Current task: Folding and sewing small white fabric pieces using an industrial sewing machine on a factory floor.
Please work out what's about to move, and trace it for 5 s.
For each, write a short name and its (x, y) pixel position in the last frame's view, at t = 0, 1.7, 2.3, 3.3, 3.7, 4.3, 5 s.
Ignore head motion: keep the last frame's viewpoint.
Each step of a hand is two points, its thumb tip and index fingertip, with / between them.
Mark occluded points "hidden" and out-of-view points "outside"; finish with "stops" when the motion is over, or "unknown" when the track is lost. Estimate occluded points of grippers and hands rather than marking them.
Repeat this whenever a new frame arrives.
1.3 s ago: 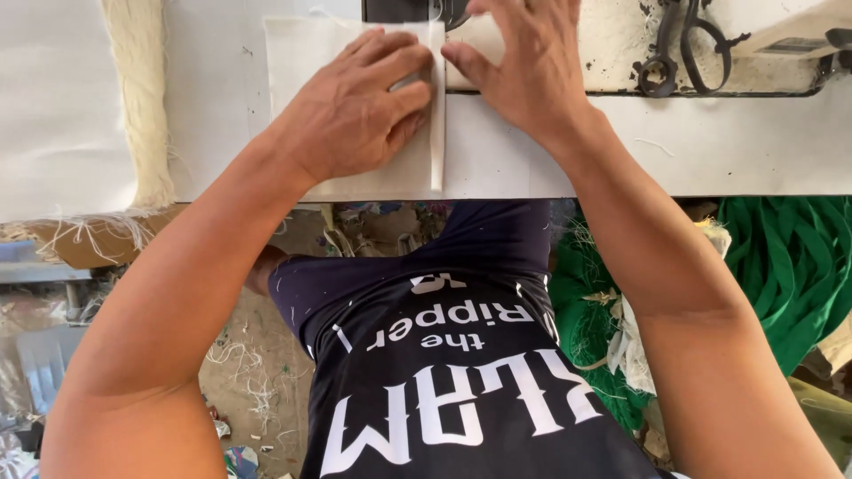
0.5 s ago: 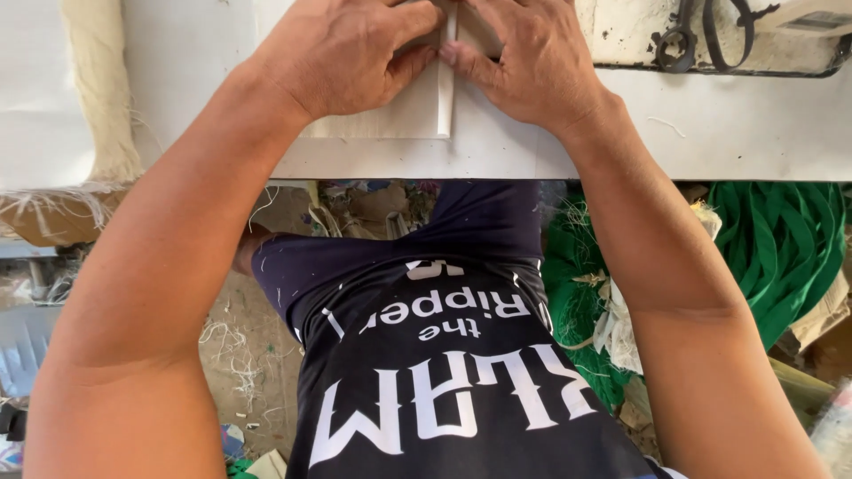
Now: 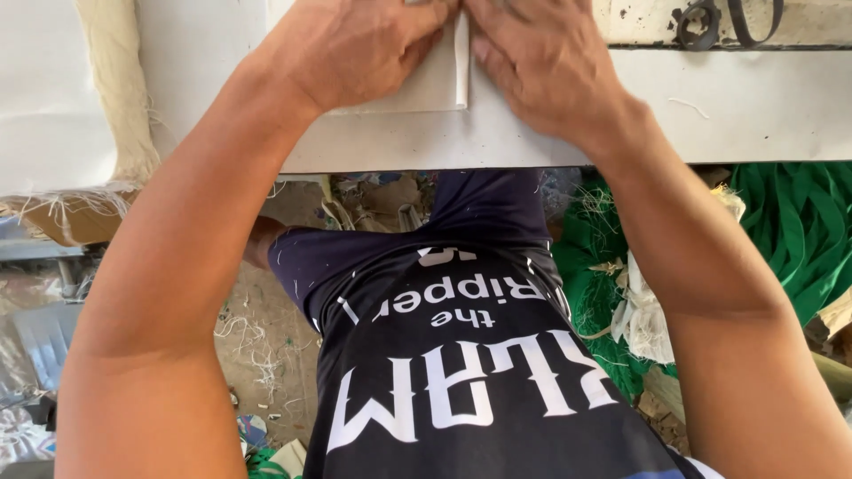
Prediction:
white fabric square: (373, 29) hidden outside outside hidden hidden hidden
white fabric square: (48, 87) (48, 87) outside (303, 58) (349, 82) (348, 67) (348, 66)
right hand: (478, 40)/(472, 2) (468, 3)/outside (478, 12)/outside (479, 3)/outside (429, 205)/(435, 168) (434, 154)/(435, 146) (431, 163)/(431, 151)

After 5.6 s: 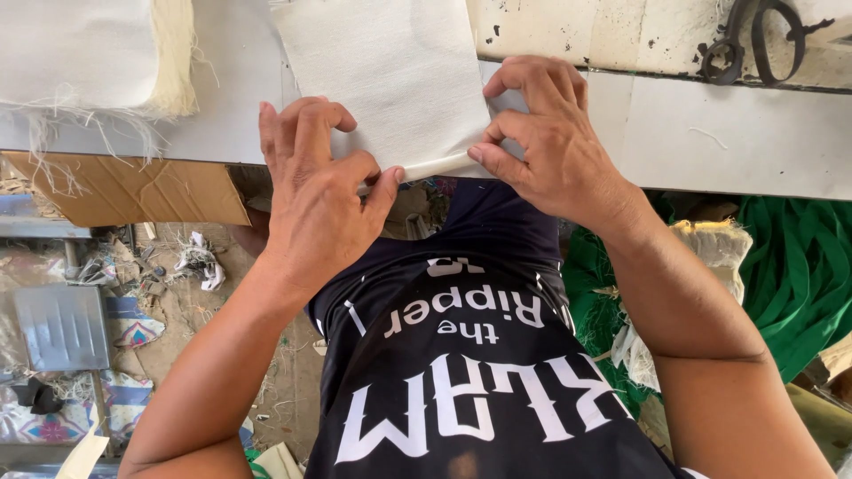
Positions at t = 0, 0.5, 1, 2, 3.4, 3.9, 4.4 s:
white fabric square: (386, 77) (370, 116) (404, 78) (401, 42) hidden hidden hidden
white fabric square: (75, 47) (75, 47) (75, 47) (75, 47) (75, 47) (67, 41) (237, 13)
left hand: (402, 171)/(369, 185) (436, 181)/(450, 163) (475, 94)/(490, 73) (457, 70)/(488, 36) unknown
right hand: (469, 149)/(490, 151) (468, 105)/(535, 50) (484, 100)/(500, 50) (495, 79)/(498, 23) unknown

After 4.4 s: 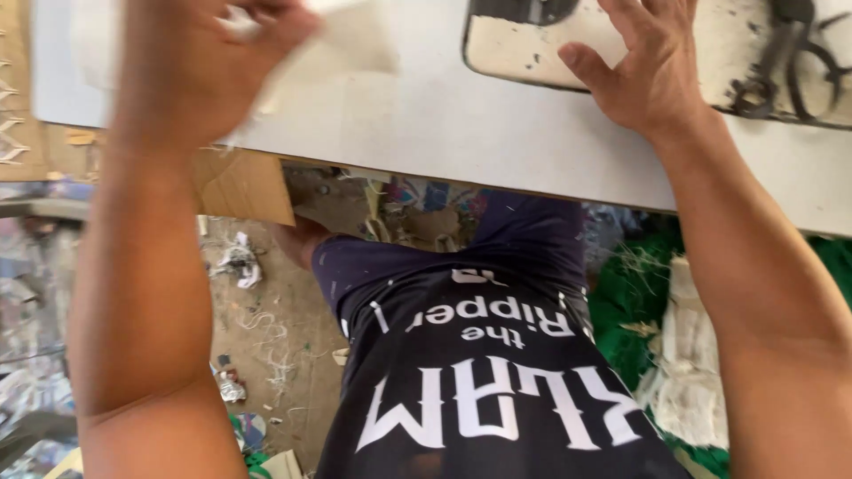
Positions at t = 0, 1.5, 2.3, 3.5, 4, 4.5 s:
white fabric square: (313, 33) (467, 89) (456, 81) (460, 67) (464, 60) (467, 52)
left hand: (310, 18)/(282, 26) (448, 166)/(446, 160) (451, 160)/(479, 118) (518, 106)/(526, 57) unknown

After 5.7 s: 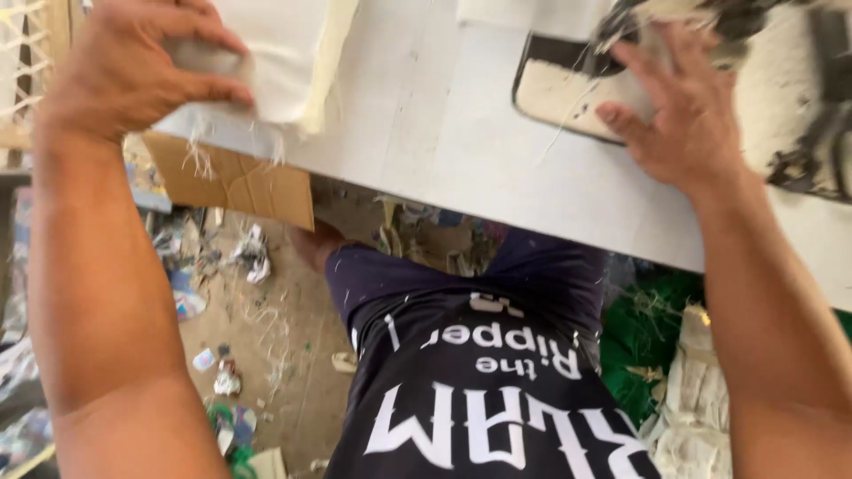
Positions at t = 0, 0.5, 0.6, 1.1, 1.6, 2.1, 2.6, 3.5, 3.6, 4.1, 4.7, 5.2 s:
white fabric square: (246, 47) outside (412, 73) (556, 136) (565, 129) (543, 137) (542, 139) (543, 139) (542, 138) (510, 165) (518, 112) (520, 88)
left hand: (251, 99)/(244, 50) (339, 33)/(337, 37) (460, 106)/(457, 111) (511, 229)/(514, 217) (515, 212)/(518, 199) (505, 204)/(502, 196) (503, 222)/(489, 216) (497, 208)/(468, 207) (483, 215)/(521, 201) (557, 208)/(535, 188) (570, 152)/(550, 127) (576, 120)/(560, 102)
right hand: (601, 113)/(614, 48) (592, 114)/(614, 50) (603, 111)/(629, 48) (555, 249)/(558, 219) (575, 231)/(573, 211) (564, 227)/(565, 218) (569, 227)/(570, 222) (579, 215)/(597, 227) (575, 215)/(597, 217) (587, 115)/(640, 74) (571, 146)/(591, 88) (584, 124)/(597, 68)

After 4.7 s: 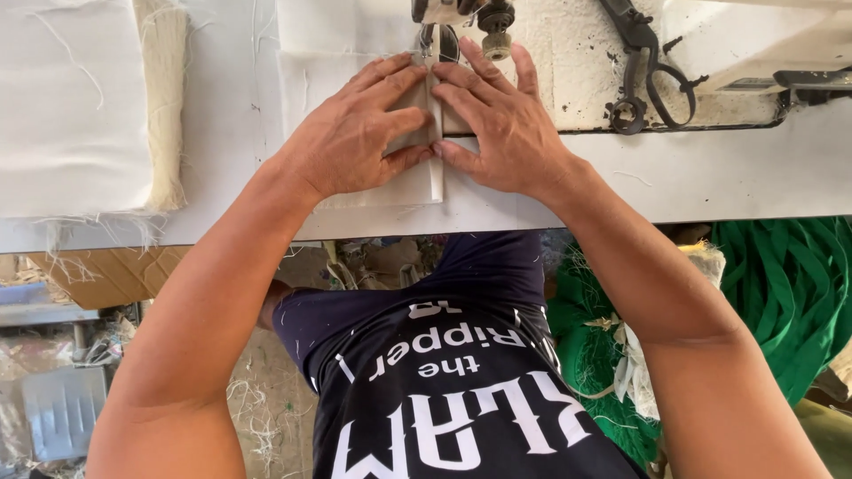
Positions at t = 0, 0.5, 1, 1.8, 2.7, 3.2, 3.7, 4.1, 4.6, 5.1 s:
white fabric square: (362, 130) (355, 108) (358, 92) (341, 31) stops
white fabric square: (69, 104) (69, 104) (69, 104) hidden (288, 208) (306, 203) (357, 178) (374, 167) (386, 157) (362, 188)
left hand: (434, 150)/(410, 132) (429, 121)/(411, 108) (409, 187)/(428, 170) unknown
right hand: (437, 144)/(438, 87) (438, 122)/(435, 69) (448, 244)/(438, 162) (436, 118)/(438, 46) (455, 158)/(455, 102) (447, 232)/(445, 215) (440, 230)/(445, 215) (448, 231)/(458, 222) (453, 212)/(476, 209) (438, 133)/(457, 100)

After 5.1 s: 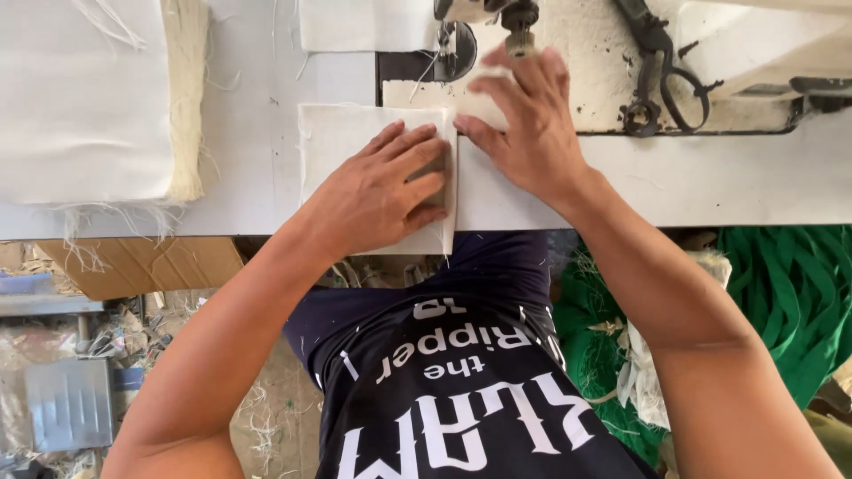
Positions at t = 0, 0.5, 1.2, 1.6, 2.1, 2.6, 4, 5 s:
white fabric square: (377, 180) (385, 132) (374, 103) (376, 104) (372, 58) (347, 53) stops
white fabric square: (83, 96) (83, 96) (83, 96) (83, 96) (83, 96) (83, 96) (376, 152) (378, 144)
left hand: (446, 215)/(440, 181) (452, 168)/(446, 116) (441, 109)/(434, 92) (426, 176)/(445, 154) (433, 135)/(436, 110) (117, 121)/(91, 102) (405, 249)/(394, 207) (375, 217)/(383, 209)
right hand: (452, 128)/(473, 95) (456, 137)/(454, 94) (458, 98)/(448, 63) (471, 195)/(454, 150) (457, 155)/(451, 110) (468, 99)/(462, 70) (441, 260)/(436, 220) (433, 220)/(435, 211)

